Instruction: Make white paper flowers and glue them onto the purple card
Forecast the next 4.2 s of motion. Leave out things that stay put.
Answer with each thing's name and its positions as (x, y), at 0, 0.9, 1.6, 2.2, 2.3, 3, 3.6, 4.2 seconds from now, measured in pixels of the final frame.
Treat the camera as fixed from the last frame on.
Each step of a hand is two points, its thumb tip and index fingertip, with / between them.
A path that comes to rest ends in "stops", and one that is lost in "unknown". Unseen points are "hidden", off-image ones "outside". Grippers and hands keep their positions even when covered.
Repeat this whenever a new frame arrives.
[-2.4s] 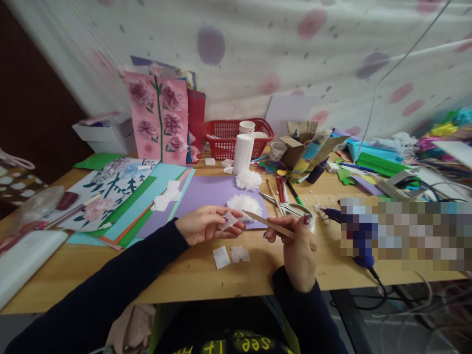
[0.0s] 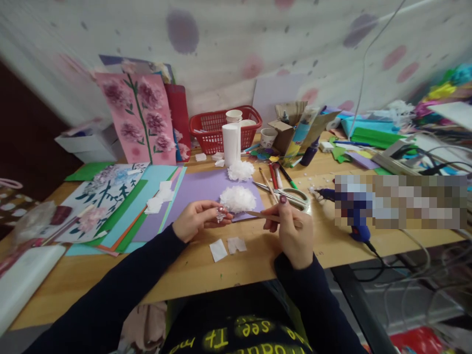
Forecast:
white tissue square: (221, 215) (252, 209) (257, 211) hidden hidden hidden hidden hidden
left hand: (225, 212)/(224, 213) (247, 211)/(247, 199) (251, 205)/(254, 205) (248, 204)/(248, 209) (249, 204)/(248, 209) (224, 222)/(223, 194) stops
right hand: (280, 199)/(263, 215) (281, 198)/(265, 214) (280, 198)/(265, 214) (285, 199)/(265, 215) (282, 199)/(263, 214) (274, 199)/(262, 216) (283, 196)/(269, 214) (271, 196)/(263, 214)

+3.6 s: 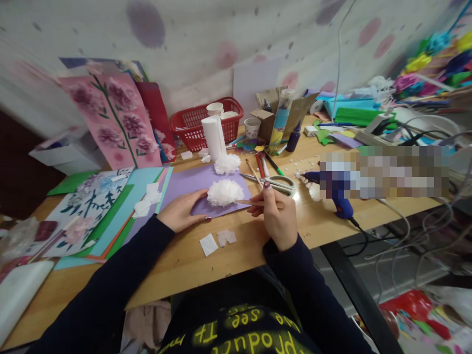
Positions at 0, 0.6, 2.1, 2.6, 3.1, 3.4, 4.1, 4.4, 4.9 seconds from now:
wooden tweezers: (255, 204) (249, 203) (270, 209) (263, 219) (245, 230) (248, 225) (248, 212) (244, 210) (252, 213)
creased white tissue piece: (226, 237) (226, 237) (226, 237) (226, 237) (226, 237) (227, 229) (229, 210) stops
white tissue square: (209, 245) (209, 245) (209, 245) (207, 237) (202, 228) (204, 227) hidden hidden hidden
left hand: (210, 217)/(209, 192) (210, 217)/(210, 192) (206, 210)/(204, 198) (207, 232)/(199, 233) (206, 221)/(206, 217) (213, 217)/(214, 220) (214, 223)/(217, 217) stops
right hand: (264, 183)/(253, 203) (253, 185)/(248, 204) (280, 185)/(263, 207) (278, 197)/(260, 220) (247, 205)/(248, 233) (257, 203)/(250, 229) (252, 201)/(247, 215) (247, 200)/(245, 215) (255, 201)/(246, 215)

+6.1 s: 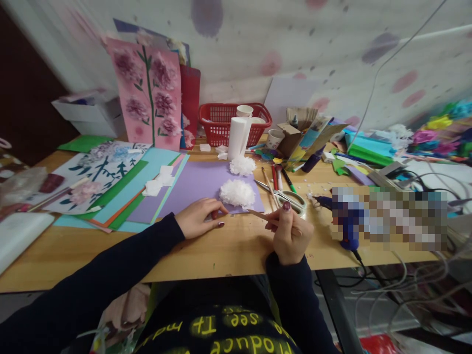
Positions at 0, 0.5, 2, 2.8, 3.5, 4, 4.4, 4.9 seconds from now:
wooden tweezers: (271, 220) (264, 216) (300, 219) (264, 227) (261, 229) (257, 229) (256, 228) (261, 230)
white tissue square: hidden hidden (210, 223) (225, 211) stops
left hand: (224, 223)/(226, 217) (224, 223)/(226, 216) (216, 213)/(219, 204) (225, 218)/(219, 201) (228, 230)/(219, 211) (228, 233)/(226, 213) (228, 226)/(228, 211) (220, 216)/(227, 195)
right hand: (283, 207)/(267, 219) (272, 204)/(261, 216) (321, 206)/(289, 206) (295, 220)/(270, 239) (289, 220)/(267, 239) (277, 218)/(260, 237) (272, 218)/(257, 237) (278, 215)/(262, 237)

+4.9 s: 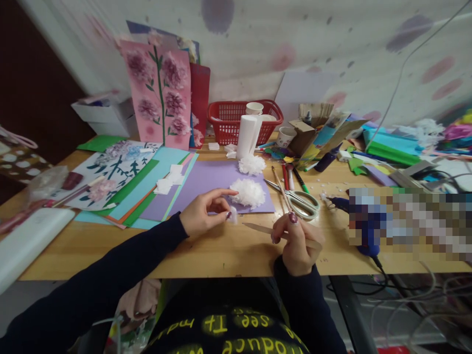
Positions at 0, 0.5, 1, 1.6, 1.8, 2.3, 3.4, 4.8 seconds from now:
wooden tweezers: (273, 232) (272, 237) (274, 238) (271, 238) (274, 240) (282, 235) (296, 226) (290, 227)
white tissue square: hidden hidden hidden (237, 227) (232, 220) (227, 227) (249, 222) (248, 225)
white tissue square: (233, 214) (243, 231) (245, 233) (248, 233) (249, 242) (248, 232) (240, 240) (240, 240)
left hand: (230, 217)/(236, 195) (244, 228)/(251, 208) (247, 229)/(254, 208) (233, 222)/(244, 207) (229, 218)/(238, 208) (234, 224)/(228, 218) (252, 227)/(248, 211) (250, 227)/(251, 203)
right hand: (292, 217)/(274, 240) (288, 221)/(275, 247) (296, 223)/(280, 250) (282, 216)/(276, 242) (286, 216)/(278, 245) (297, 214)/(284, 243) (320, 207)/(296, 230) (308, 206)/(288, 232)

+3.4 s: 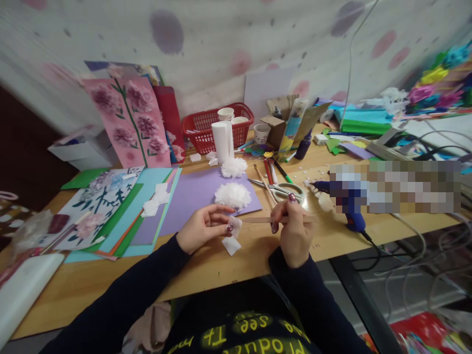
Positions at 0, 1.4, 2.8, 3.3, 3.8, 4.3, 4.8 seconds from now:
wooden tweezers: (274, 219) (269, 222) (260, 212) (252, 212) (250, 212) (248, 210) (267, 223)
white tissue square: (234, 225) (232, 228) (241, 210) (239, 211) (235, 212) (234, 210) hidden
left hand: (236, 230)/(232, 214) (235, 230)/(234, 206) (233, 211)/(238, 209) (235, 213)/(238, 211) (224, 222)/(225, 222) (223, 222)/(224, 224) (233, 240)/(228, 235)
right hand: (291, 197)/(276, 224) (280, 198)/(269, 227) (267, 198)/(262, 219) (258, 201)/(257, 218) (258, 201)/(258, 220) (253, 202)/(254, 218) (273, 205)/(265, 228)

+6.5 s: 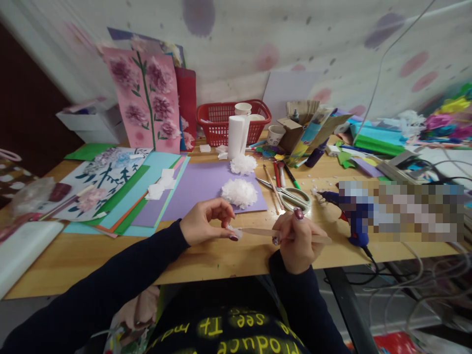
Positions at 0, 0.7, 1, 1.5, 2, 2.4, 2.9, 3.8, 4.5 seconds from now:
wooden tweezers: (280, 234) (267, 230) (269, 230) (273, 230) (266, 223) (279, 223) (266, 227) (273, 226) (261, 213)
white tissue square: (235, 233) (236, 234) (239, 234) (236, 234) (225, 257) stops
white tissue square: hidden hidden hidden (239, 229) (237, 217) (233, 213) (232, 219) (229, 215) (241, 208)
left hand: (237, 238)/(231, 218) (236, 235)/(234, 230) (235, 236)/(230, 234) (232, 242)/(225, 238) (226, 230)/(236, 216) (230, 217)/(226, 194) (234, 219)/(233, 197) (231, 218)/(227, 191) (229, 210)/(239, 189)
right hand: (298, 211)/(281, 240) (280, 209)/(269, 238) (278, 209)/(268, 236) (281, 211)/(269, 235) (274, 210)/(264, 232) (295, 209)/(275, 231) (277, 209)/(266, 235) (285, 208)/(270, 233) (270, 201)/(263, 218)

